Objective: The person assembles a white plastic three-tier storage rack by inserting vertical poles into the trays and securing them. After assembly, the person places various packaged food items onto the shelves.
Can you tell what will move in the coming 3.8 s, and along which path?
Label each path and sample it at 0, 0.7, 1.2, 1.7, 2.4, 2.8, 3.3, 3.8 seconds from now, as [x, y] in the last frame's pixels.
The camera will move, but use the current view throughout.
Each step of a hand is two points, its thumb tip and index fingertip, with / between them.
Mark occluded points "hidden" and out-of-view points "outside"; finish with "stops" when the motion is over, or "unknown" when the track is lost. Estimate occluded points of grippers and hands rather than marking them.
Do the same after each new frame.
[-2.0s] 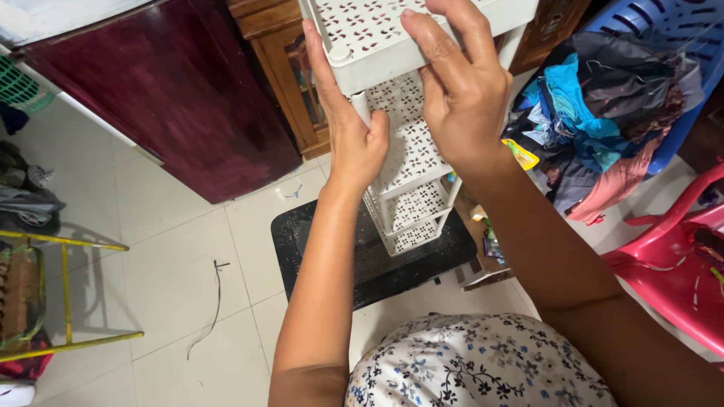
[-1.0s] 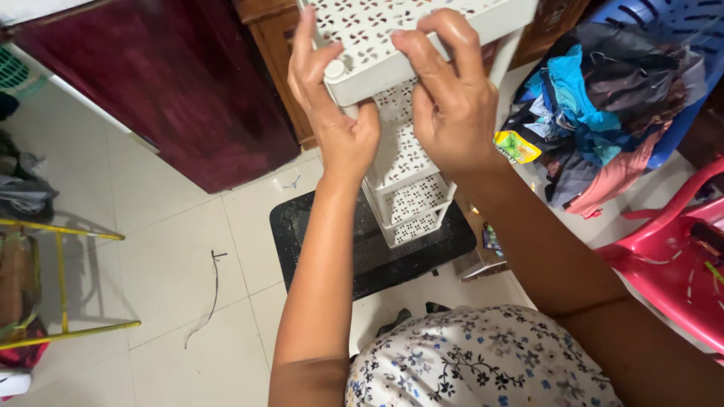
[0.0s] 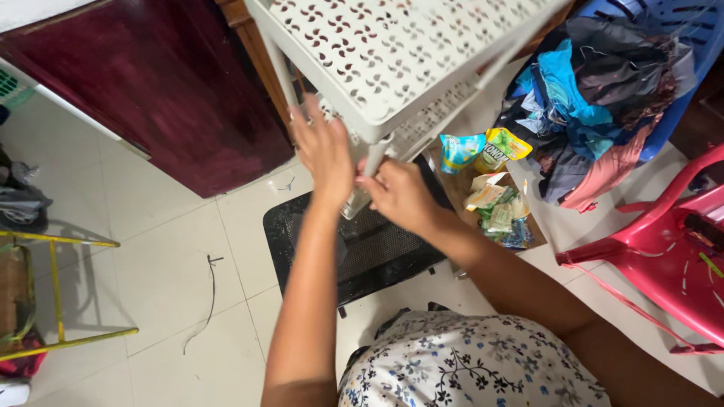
white plastic tiered storage rack: [390, 102] [359, 112] [375, 121] [359, 131] [355, 142] [368, 136] [368, 125] [341, 127]
left hand: [334, 119]/[305, 99] [342, 128]/[346, 127] [276, 118]/[303, 115] [262, 121]/[282, 114] [214, 74]/[250, 65] [251, 98]/[276, 108] [271, 135]/[266, 123] [438, 104]/[452, 92]
right hand: [362, 177]/[361, 169] [384, 147]/[382, 141] [370, 154]/[373, 144] [335, 32]/[317, 17] [340, 50]/[326, 39] [440, 89]/[469, 69] [453, 121]/[458, 121] [464, 141]/[467, 122]

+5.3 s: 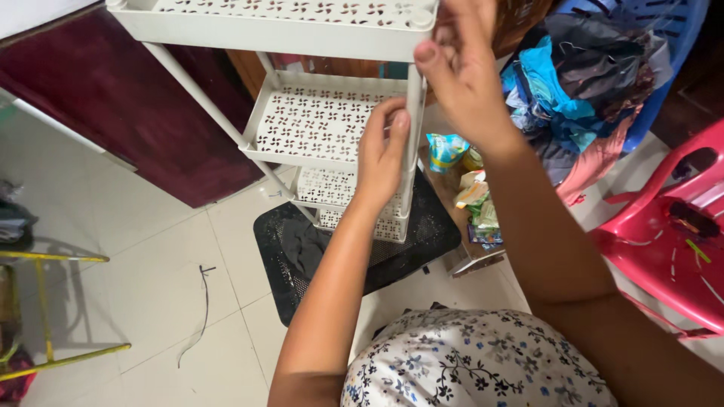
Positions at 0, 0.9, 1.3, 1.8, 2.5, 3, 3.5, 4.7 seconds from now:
white plastic tiered storage rack: [328, 130] [335, 139] [317, 144] [334, 142] [327, 143] [329, 148] [330, 152] [327, 146]
left hand: [401, 117]/[403, 108] [265, 166]/[249, 164] [254, 187]/[232, 191] [273, 182]/[259, 179] [303, 176]/[291, 162] [215, 150]/[174, 151] [169, 135]/[195, 141] [273, 165]/[236, 162]
right hand: [420, 50]/outside [418, 132]/[426, 120] [400, 124]/[406, 116] [417, 110]/[424, 96] [377, 150]/[368, 129] [427, 52]/[458, 25] [409, 13]/[414, 24] [365, 134]/[372, 99]

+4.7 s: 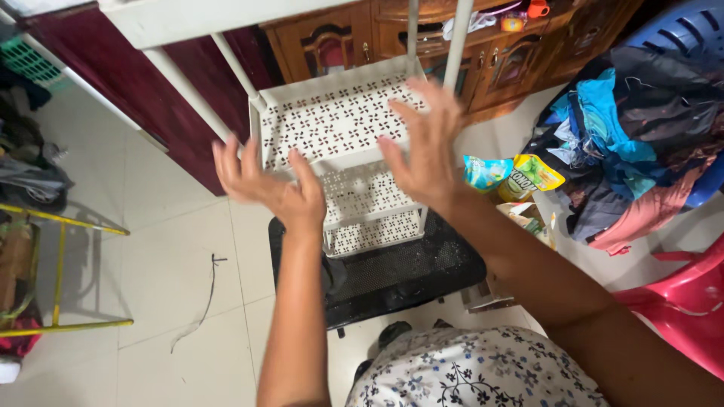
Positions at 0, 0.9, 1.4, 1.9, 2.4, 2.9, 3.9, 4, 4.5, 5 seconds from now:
left hand: [290, 152]/[255, 143] [297, 29]/outside [248, 123]/[208, 110] [248, 138]/[252, 141] [278, 167]/[263, 153] [281, 167]/[261, 153] [422, 205]/[418, 182] [442, 206]/[440, 186] [502, 202]/[497, 187] [500, 181]/[495, 169]
right hand: [384, 136]/[396, 102] outside [450, 75]/[461, 55] [450, 72]/[453, 74] [438, 119]/[441, 106] [440, 110]/[443, 96] [464, 186]/[469, 179] [477, 187]/[479, 183] [517, 186]/[516, 183] [505, 165]/[505, 154]

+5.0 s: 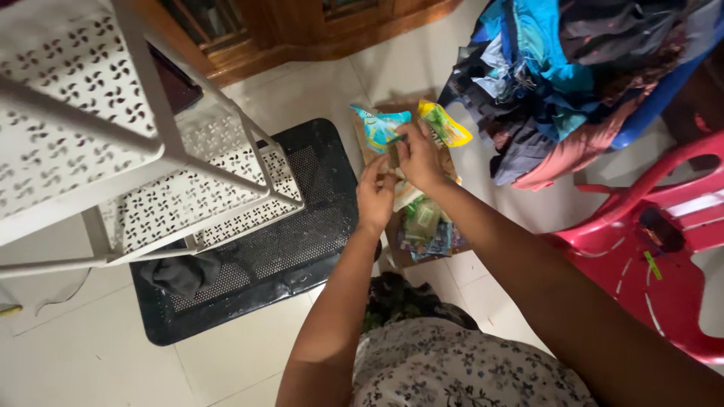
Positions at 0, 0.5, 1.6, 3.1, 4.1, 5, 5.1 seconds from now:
turquoise refill pouch: [381, 128] [368, 123] [226, 274] [195, 229] [180, 238] stops
left hand: [391, 172]/[386, 154] [371, 162]/[368, 152] [209, 264]/[218, 263] [198, 291]/[199, 282] [198, 292]/[201, 282] [390, 189]/[390, 183] [408, 179]/[407, 172]
right hand: [402, 144]/[400, 130] [383, 131]/[382, 121] [255, 269]/[252, 253] [215, 212]/[212, 212] [209, 243]/[216, 224] [403, 162]/[399, 161] [418, 152]/[414, 151]

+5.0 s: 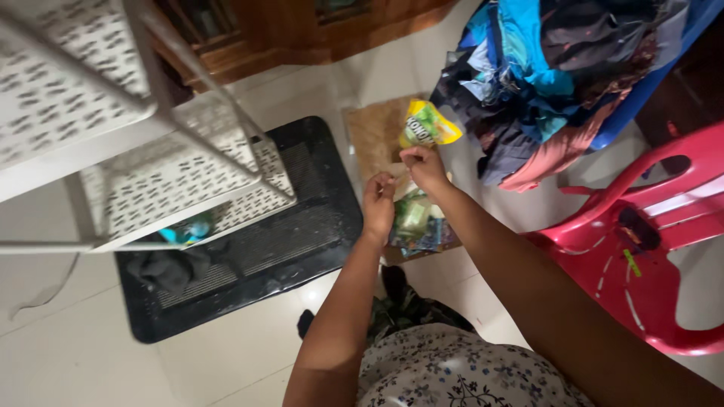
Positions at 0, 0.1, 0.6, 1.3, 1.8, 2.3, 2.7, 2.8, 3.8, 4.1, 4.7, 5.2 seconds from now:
yellow-green Ekonomi pouch: [427, 125] [427, 125] [429, 131] [362, 157] [262, 233] [264, 237] [243, 230] [231, 220] [227, 205] stops
left hand: [390, 183]/[390, 177] [408, 173]/[407, 167] [416, 169]/[414, 165] [348, 201]/[352, 198] [258, 255]/[266, 251] [238, 276]/[245, 270] [233, 272]/[240, 267] [230, 268]/[237, 262] [242, 269]/[250, 264] [274, 256]/[282, 253] [369, 218]/[373, 217] [376, 222]/[361, 208]
right hand: [403, 158]/[400, 157] [417, 149]/[414, 149] [445, 137]/[448, 131] [373, 147]/[370, 150] [270, 227]/[274, 229] [276, 249]/[284, 241] [255, 213]/[254, 211] [246, 207]/[245, 206] [254, 216]/[250, 209] [309, 223]/[307, 221] [396, 183]/[396, 185] [395, 186]/[384, 189]

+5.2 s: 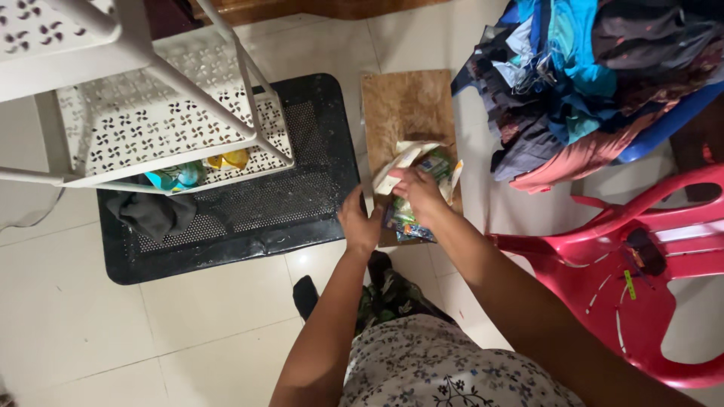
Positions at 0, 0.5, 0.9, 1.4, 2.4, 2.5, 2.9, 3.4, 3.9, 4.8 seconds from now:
white and orange Cussons pouch: [393, 174] [293, 209] [210, 245] [97, 241] [51, 172] [53, 171] [29, 163] stops
white and orange Cussons pouch: [421, 148] [421, 148] [421, 148] [421, 148] [421, 148] [421, 148] [421, 148] [421, 148] [407, 153] [341, 187]
left hand: [378, 207]/[364, 189] [266, 200]/[288, 190] [168, 221]/[213, 213] [43, 226]/[91, 204] [117, 216]/[141, 195] [118, 216]/[140, 195] [131, 214]/[154, 192] [254, 209]/[274, 200] [369, 191]/[373, 182] [327, 186]/[337, 181]
right hand: [404, 171]/[393, 172] [330, 196]/[337, 155] [255, 212]/[255, 209] [150, 200]/[169, 201] [98, 189]/[96, 142] [108, 188]/[113, 152] [143, 177]/[132, 161] [310, 190]/[305, 187] [411, 175]/[402, 171] [342, 173]/[339, 173]

